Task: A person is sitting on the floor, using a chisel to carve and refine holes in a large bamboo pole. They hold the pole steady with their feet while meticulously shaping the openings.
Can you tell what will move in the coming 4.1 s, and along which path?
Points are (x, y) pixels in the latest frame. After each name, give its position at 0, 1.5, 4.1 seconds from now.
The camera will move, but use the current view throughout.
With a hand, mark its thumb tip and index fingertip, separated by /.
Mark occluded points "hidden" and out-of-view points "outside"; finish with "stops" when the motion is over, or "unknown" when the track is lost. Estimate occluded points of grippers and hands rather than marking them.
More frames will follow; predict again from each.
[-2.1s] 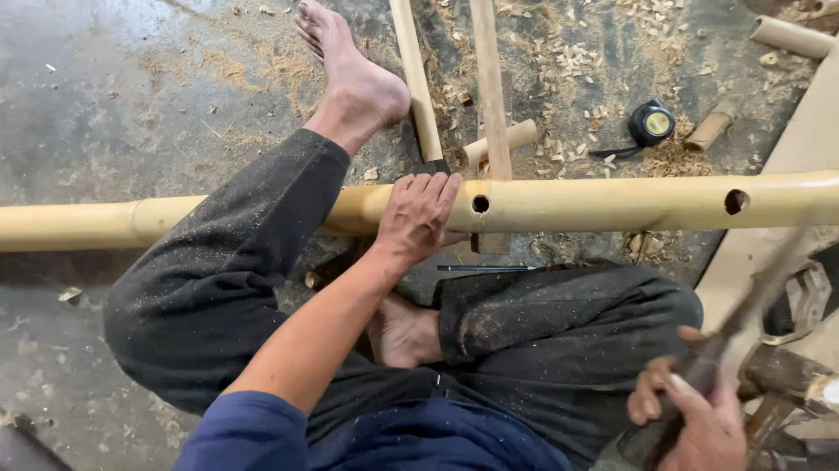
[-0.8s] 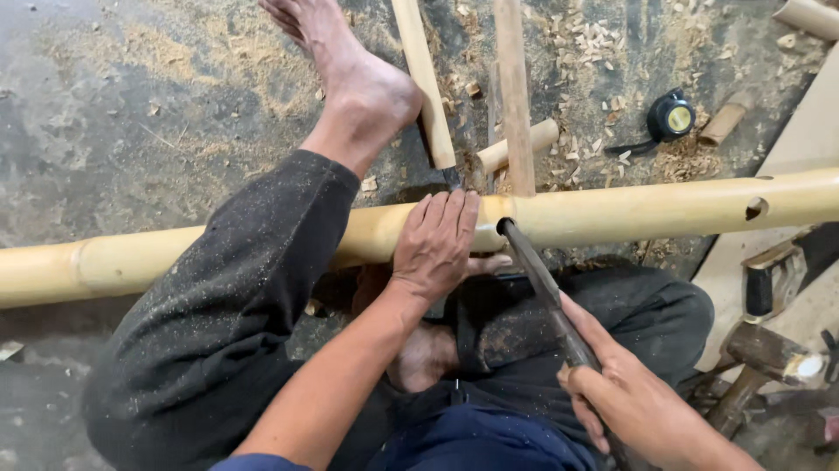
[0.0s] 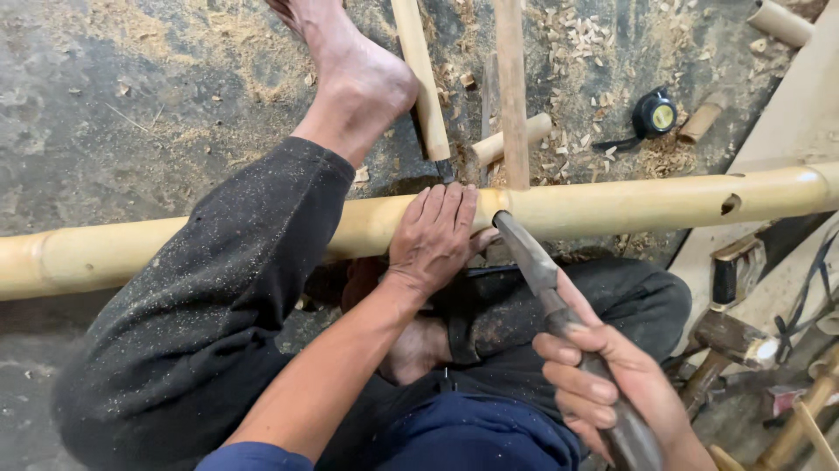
long knife with dark handle: (564, 322) (623, 358) (716, 344)
wooden mallet: (730, 343) (730, 343) (770, 350)
left hand: (500, 239)/(472, 194) (523, 257)/(481, 204) (565, 351)/(560, 330)
right hand: (573, 341)/(555, 281) (619, 391)/(601, 311) (706, 386)/(708, 366)

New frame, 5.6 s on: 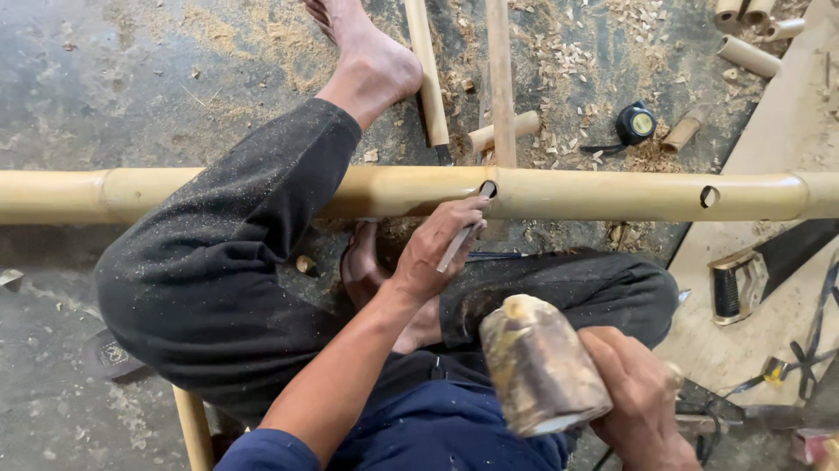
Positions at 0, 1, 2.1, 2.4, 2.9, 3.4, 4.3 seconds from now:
wooden mallet: (551, 366) (492, 354) (582, 286) (615, 317) (604, 313) (609, 402) (620, 297)
thin metal chisel: (461, 238) (475, 221) (468, 228) (483, 242) (499, 235) (515, 227) (494, 224)
left hand: (480, 237)/(485, 227) (487, 234)/(493, 220) (484, 249)/(484, 236) (499, 250)/(498, 239) (504, 251)/(511, 240) (518, 244)/(532, 231) (504, 247)/(506, 235)
right hand: (578, 364)/(577, 348) (531, 323)/(528, 314) (586, 332)/(589, 312) (589, 343)/(600, 329) (584, 343)/(593, 324) (602, 350)/(598, 323) (596, 323)/(612, 290)

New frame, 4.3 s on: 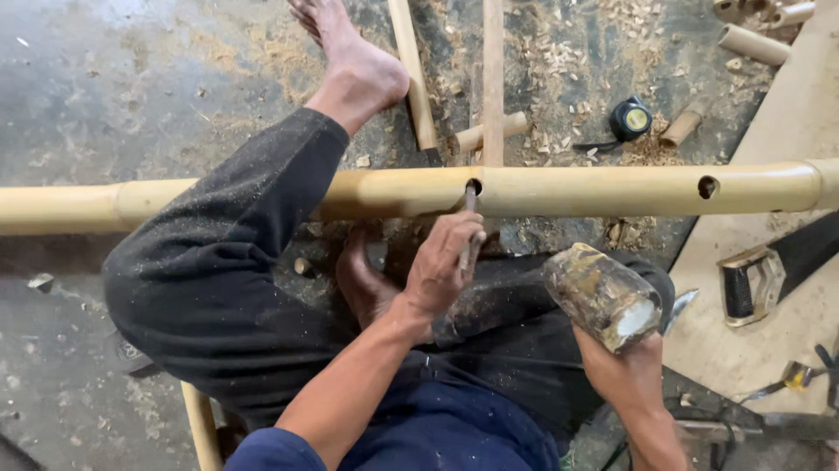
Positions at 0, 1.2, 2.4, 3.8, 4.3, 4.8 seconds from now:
wooden mallet: (603, 301) (520, 329) (613, 270) hidden hidden (632, 32)
thin metal chisel: (468, 229) (446, 223) (445, 125) (479, 102) (494, 118) (488, 127)
left hand: (479, 251)/(480, 239) (448, 241)/(459, 230) (457, 137)/(458, 116) (484, 116)/(493, 100) (496, 131)/(506, 113) (490, 147)/(499, 131)
right hand: (578, 328)/(595, 295) (527, 335)/(526, 307) (573, 299)/(598, 329) unknown

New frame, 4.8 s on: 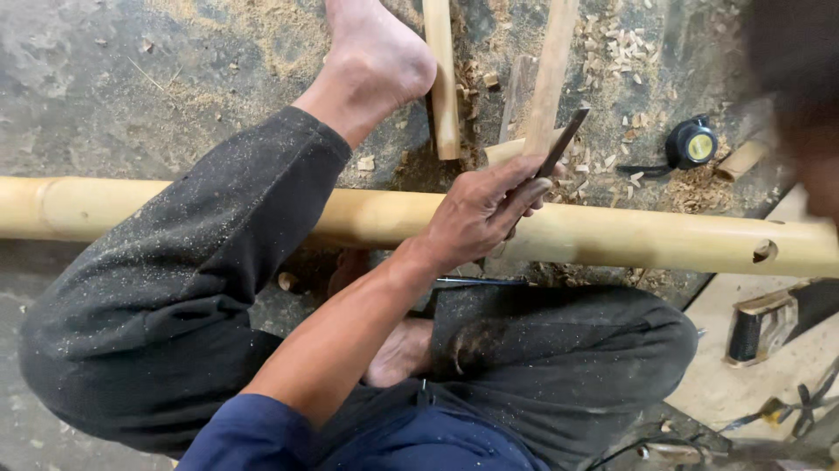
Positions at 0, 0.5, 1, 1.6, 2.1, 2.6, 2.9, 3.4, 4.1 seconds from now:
wooden mallet: (793, 79) (663, 99) (609, 186) (705, 231) (698, 243) (696, 220) (697, 221) (741, 196) outside
thin metal chisel: (544, 167) (532, 188) (529, 177) (544, 163) (530, 174) (513, 187) (562, 173) (601, 164) (578, 194)
left hand: (544, 196)/(558, 173) (538, 209)/(543, 196) (527, 213)/(524, 193) (557, 181)/(571, 162) (631, 343)/(604, 320) (527, 166)/(565, 164) (573, 169)/(611, 176) (614, 173)/(612, 202) (590, 201)/(599, 188)
right hand: (688, 191)/(668, 173) (666, 202)/(674, 184) (627, 260)/(639, 257) (647, 276)/(647, 307) (644, 268)/(648, 297) (640, 251)/(648, 274) (641, 252)/(651, 274) (675, 237)/(673, 267) (801, 246)/(779, 289)

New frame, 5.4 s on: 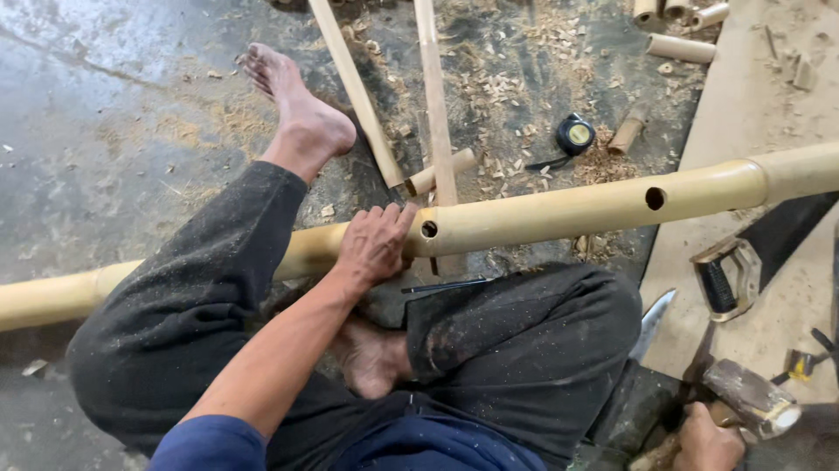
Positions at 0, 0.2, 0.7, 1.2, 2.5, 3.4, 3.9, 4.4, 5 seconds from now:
long knife with dark handle: (640, 347) (640, 347) (640, 347) hidden hidden (644, 375) (509, 307) (470, 293) (457, 296)
wooden mallet: (747, 400) (733, 383) (724, 379) stops
large bamboo pole with holes: (376, 241) (375, 239) (367, 240) (354, 222) (372, 239) stops
long flat wooden slat: (435, 105) (435, 105) (435, 105) (434, 111) (418, 128) stops
left hand: (396, 252)/(411, 215) (397, 246)/(409, 216) (391, 232)/(405, 214) (394, 220)/(397, 207) (403, 260)/(407, 218) (400, 247)/(404, 215) (432, 264)/(397, 213) (429, 246)/(395, 211) (427, 261)/(393, 213)
right hand: (690, 410)/(697, 435) (689, 403)/(705, 429) (698, 380)/(725, 388) (406, 83)/(417, 76) (595, 281)/(603, 266) (632, 408)/(657, 408) (529, 362)/(520, 300) (486, 347)/(466, 287) (474, 344)/(466, 285)

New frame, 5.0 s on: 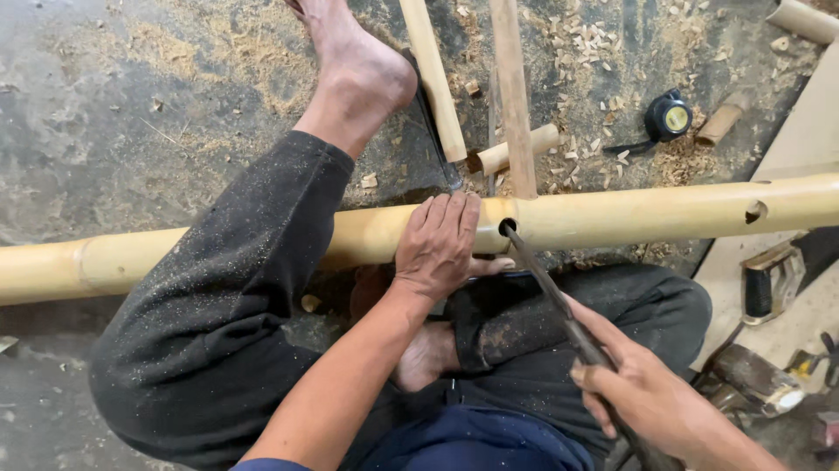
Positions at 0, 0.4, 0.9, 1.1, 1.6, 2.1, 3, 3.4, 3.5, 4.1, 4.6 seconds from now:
long knife with dark handle: (581, 338) (550, 339) (532, 345) (536, 337) (570, 348) (606, 343) (563, 365) (578, 359) (593, 362) (665, 294) (413, 133)
left hand: (518, 272)/(476, 206) (505, 254)/(476, 204) (504, 249)/(474, 205) (506, 256)/(474, 203) (523, 246)/(474, 222) (534, 248)/(481, 211) (532, 268)/(482, 212) (522, 276)/(482, 207) (521, 276)/(482, 206) (529, 283)/(497, 213) (570, 267)/(506, 208)
right hand: (579, 382)/(559, 302) (552, 389)/(544, 299) (533, 369)/(532, 292) (532, 371)/(535, 306) (569, 391)/(548, 302) (598, 379)/(566, 288) (556, 395)/(548, 308) (570, 380)/(563, 312) (587, 395)/(580, 325) (716, 356)/(713, 301) (404, 186)/(403, 115)

